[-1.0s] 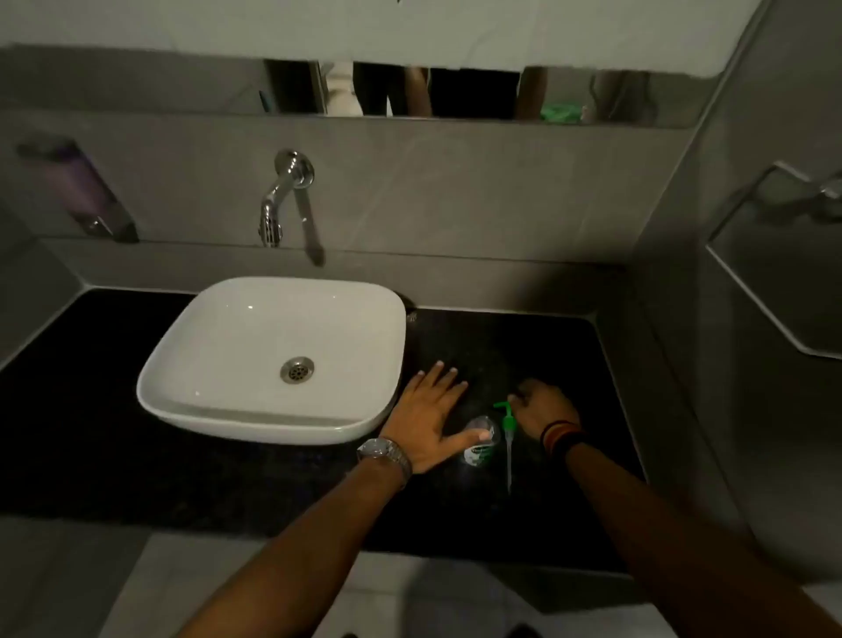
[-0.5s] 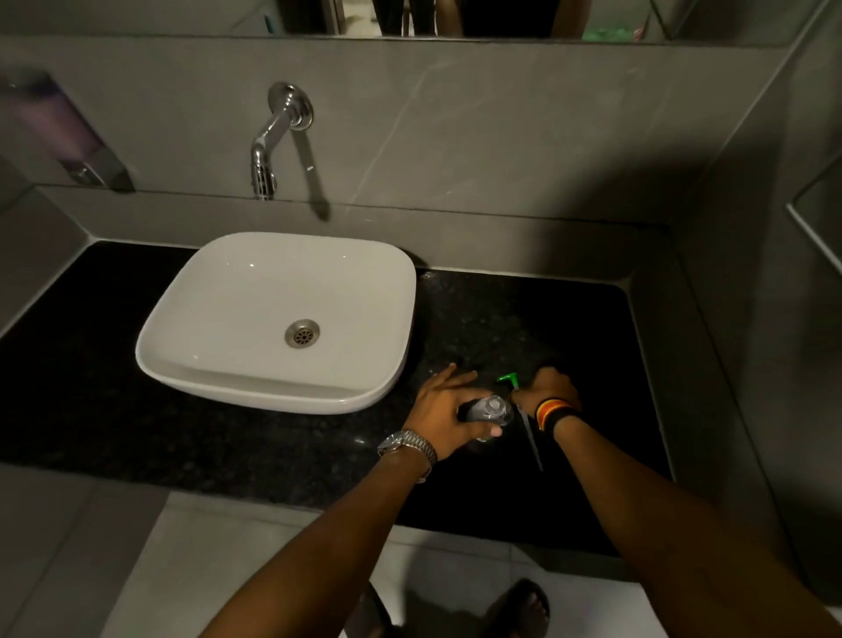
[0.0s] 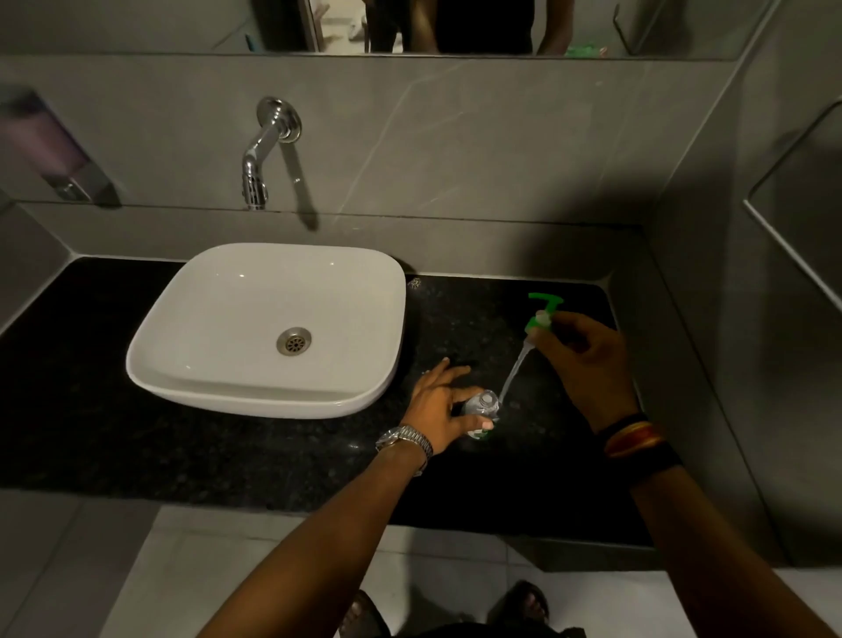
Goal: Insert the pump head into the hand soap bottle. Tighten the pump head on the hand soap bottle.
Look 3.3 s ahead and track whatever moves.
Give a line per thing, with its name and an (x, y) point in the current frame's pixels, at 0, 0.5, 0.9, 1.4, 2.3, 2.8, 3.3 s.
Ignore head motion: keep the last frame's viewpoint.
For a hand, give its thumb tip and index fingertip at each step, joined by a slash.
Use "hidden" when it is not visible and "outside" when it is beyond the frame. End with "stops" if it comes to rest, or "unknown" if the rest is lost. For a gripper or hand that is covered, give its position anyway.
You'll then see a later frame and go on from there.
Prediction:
green pump head with tube: (539, 320) (498, 381) (488, 391) stops
right hand: (534, 328)/(539, 315) (492, 398)/(496, 385) (481, 403)/(493, 394) (476, 401)/(495, 385) (471, 402)/(497, 395) (474, 402)/(494, 385) (481, 406)/(489, 383)

